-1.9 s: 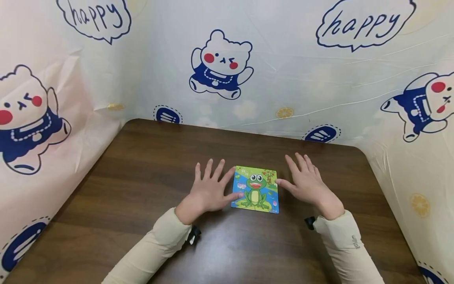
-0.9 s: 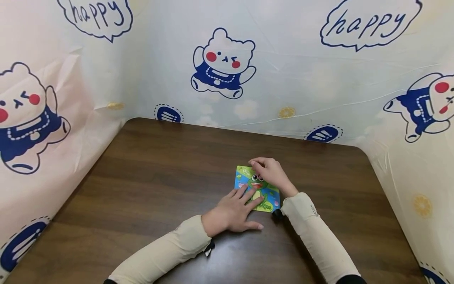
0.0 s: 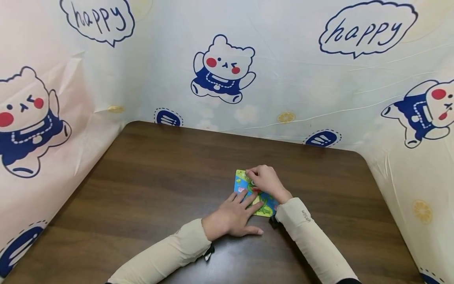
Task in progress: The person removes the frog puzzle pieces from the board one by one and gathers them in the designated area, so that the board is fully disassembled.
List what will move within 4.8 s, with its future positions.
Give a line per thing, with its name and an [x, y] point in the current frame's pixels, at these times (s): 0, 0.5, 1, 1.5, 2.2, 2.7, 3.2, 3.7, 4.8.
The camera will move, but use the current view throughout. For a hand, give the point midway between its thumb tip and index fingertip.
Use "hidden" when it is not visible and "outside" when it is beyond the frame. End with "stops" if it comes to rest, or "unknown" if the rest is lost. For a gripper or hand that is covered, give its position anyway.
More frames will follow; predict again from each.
green and blue corner puzzle piece: [243, 178] [243, 178] [243, 176] [244, 176] [245, 170] [265, 165] [291, 165] [303, 164] [297, 176]
right hand: [240, 176] [238, 173] [239, 171] [239, 171] [239, 164] [259, 157] [285, 156] [298, 156] [292, 168]

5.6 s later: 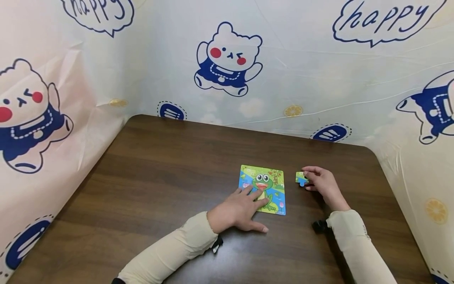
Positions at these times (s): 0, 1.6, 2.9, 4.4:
right hand: [297, 171] [308, 168] [292, 141] [258, 164]

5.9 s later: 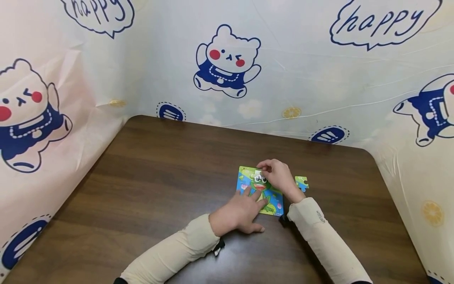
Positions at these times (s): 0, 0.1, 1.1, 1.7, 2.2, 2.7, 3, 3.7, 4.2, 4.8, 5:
puzzle piece with frog eyes: [260, 176] [260, 176] [269, 166] [305, 168] [326, 173] [330, 178] [327, 183] stops
right hand: [253, 170] [253, 171] [268, 159] [305, 159] [326, 165] [330, 169] [324, 173] [324, 176] [329, 174] [344, 156] [333, 155]

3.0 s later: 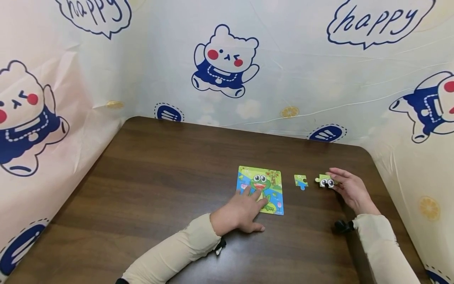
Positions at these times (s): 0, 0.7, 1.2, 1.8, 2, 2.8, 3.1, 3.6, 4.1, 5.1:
right hand: [322, 171] [323, 174] [328, 172] [342, 154] [331, 153] [299, 148] [291, 149] [287, 149] [283, 150] [270, 168]

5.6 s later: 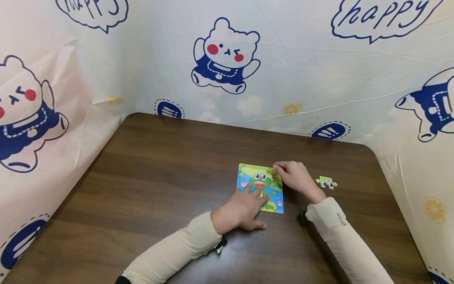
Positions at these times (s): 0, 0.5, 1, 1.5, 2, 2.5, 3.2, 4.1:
green corner puzzle piece with tree: [275, 177] [276, 178] [276, 177] [276, 176] [277, 167] [297, 158] [326, 161] [349, 166]
right hand: [268, 167] [267, 168] [267, 168] [267, 170] [272, 160] [290, 151] [321, 154] [346, 159]

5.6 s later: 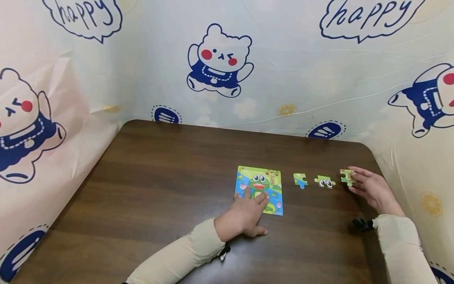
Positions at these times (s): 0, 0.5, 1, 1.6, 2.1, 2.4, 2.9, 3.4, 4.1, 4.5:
right hand: [342, 170] [342, 176] [347, 175] [341, 170] [309, 164] [285, 163] [251, 172] [246, 178] stops

